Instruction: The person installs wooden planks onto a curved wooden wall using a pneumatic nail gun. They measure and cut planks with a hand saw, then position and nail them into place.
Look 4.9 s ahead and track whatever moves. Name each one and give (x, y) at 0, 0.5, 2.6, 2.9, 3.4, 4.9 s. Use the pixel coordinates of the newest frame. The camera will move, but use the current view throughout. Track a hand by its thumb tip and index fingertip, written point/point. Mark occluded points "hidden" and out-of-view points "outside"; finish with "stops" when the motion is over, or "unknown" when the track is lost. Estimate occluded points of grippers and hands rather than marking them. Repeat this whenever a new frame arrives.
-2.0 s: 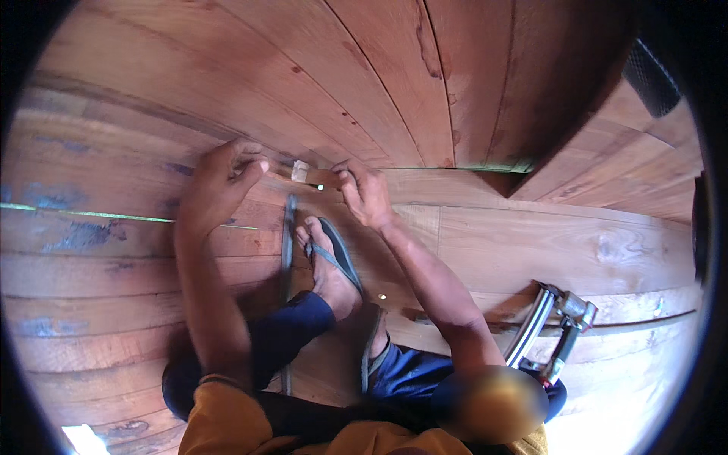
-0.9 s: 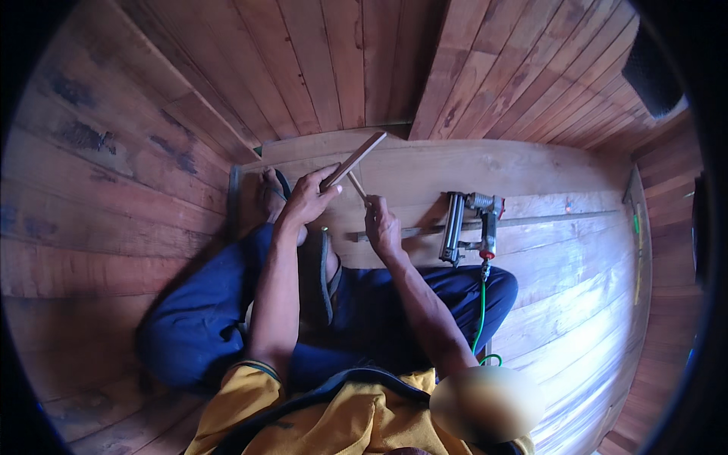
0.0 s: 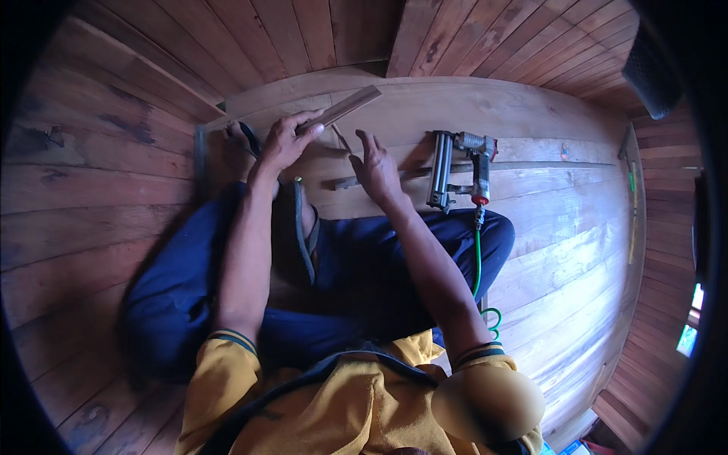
T-shaped wooden strip assembly: (333, 118) (339, 119) (351, 138) (350, 133) (340, 123) (321, 130)
pneumatic nail gun with green hose: (465, 163) (466, 160) (396, 178) (397, 168) (408, 167) (356, 165)
left hand: (320, 128)/(319, 113) (331, 122)/(329, 107) (347, 138)/(341, 121) (343, 133)/(333, 111) (331, 124)/(323, 114) (317, 120)/(319, 117)
right hand: (354, 156)/(361, 133) (476, 169)/(476, 179) (394, 155)/(400, 123) (395, 155)/(400, 117) (407, 137)/(414, 108) (365, 144)/(370, 111)

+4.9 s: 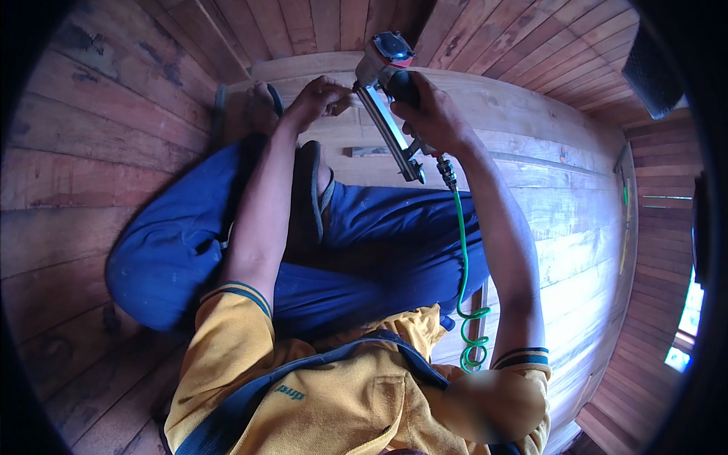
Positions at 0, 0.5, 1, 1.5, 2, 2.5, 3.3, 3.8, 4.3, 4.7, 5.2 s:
T-shaped wooden strip assembly: (346, 100) (345, 101) (337, 98) (341, 93) (317, 68) (308, 76) (298, 63) (270, 11) (270, 19) (257, 33) (270, 39)
pneumatic nail gun with green hose: (398, 100) (396, 99) (382, 92) (398, 89) (472, 155) (495, 137) (499, 144) stops
left hand: (344, 89)/(345, 89) (338, 89)/(342, 88) (326, 86)/(332, 85) (329, 79)/(333, 80) (298, 74)/(305, 75) (288, 83)/(294, 86) (264, 46)/(273, 67) outside/(240, 15) (217, 8)/(244, 4) (224, 34)/(244, 24) (240, 38)/(257, 28)
right hand: (394, 105)/(399, 80) (391, 107)/(398, 79) (384, 108)/(388, 72) (401, 98)/(407, 72) (493, 154)/(483, 150) (512, 139)/(502, 142) (327, 109)/(321, 62) outside (326, 30)/(316, 23) (298, 37)/(292, 31) (307, 54)/(301, 45)

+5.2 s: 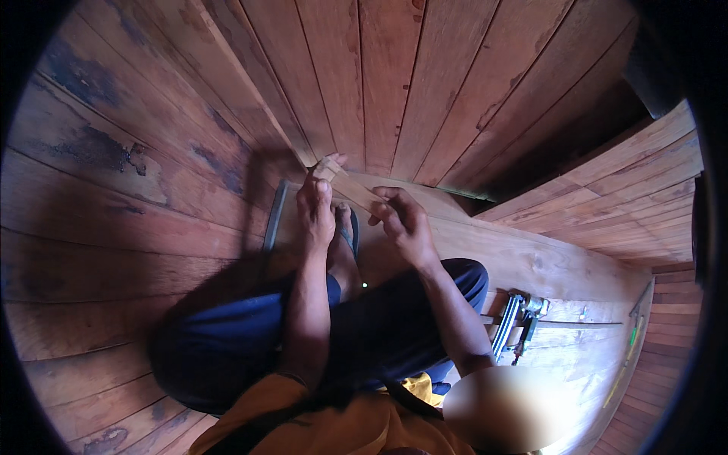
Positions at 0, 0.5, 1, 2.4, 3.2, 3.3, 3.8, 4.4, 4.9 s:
T-shaped wooden strip assembly: (346, 183) (381, 192) (398, 211) (403, 221) (405, 224) (405, 224) (404, 224) (404, 211) (400, 205)
pneumatic nail gun with green hose: (521, 320) (521, 320) (521, 320) (452, 248) (449, 241) (450, 241) (446, 244) (462, 235) (462, 243)
left hand: (314, 183)/(334, 158) (365, 191)/(373, 182) (383, 212)/(390, 200) (393, 203)/(387, 203) (398, 205)/(394, 205) (398, 205)/(394, 205) (397, 207)/(391, 209) (392, 197)/(386, 200) (386, 190)/(381, 198)
right hand: (380, 212)/(376, 194) (406, 235)/(413, 224) (503, 286)/(524, 276) (438, 232)/(449, 210) (435, 231)/(443, 214) (436, 230)/(443, 210) (437, 241)/(447, 212) (453, 217)/(461, 208) (455, 219)/(464, 207)

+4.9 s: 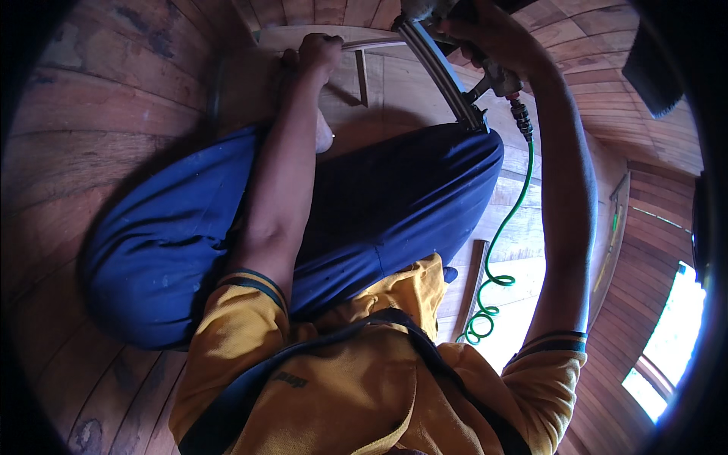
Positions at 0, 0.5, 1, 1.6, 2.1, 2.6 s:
T-shaped wooden strip assembly: (359, 50) (371, 61) (373, 62) (373, 63) (373, 67) (341, 30)
pneumatic nail gun with green hose: (455, 51) (440, 49) (438, 51) (436, 52) (436, 51) (569, 145)
left hand: (342, 36)/(336, 47) (359, 43)/(359, 46) (361, 44)/(360, 45) (362, 46)/(361, 47) (364, 45)/(360, 51) (316, 27)/(321, 36)
right hand: (442, 26)/(448, 20) (418, 40)/(426, 26) (416, 41)/(422, 28) (418, 43)/(426, 33) (410, 48)/(414, 35) (589, 151)/(584, 141)

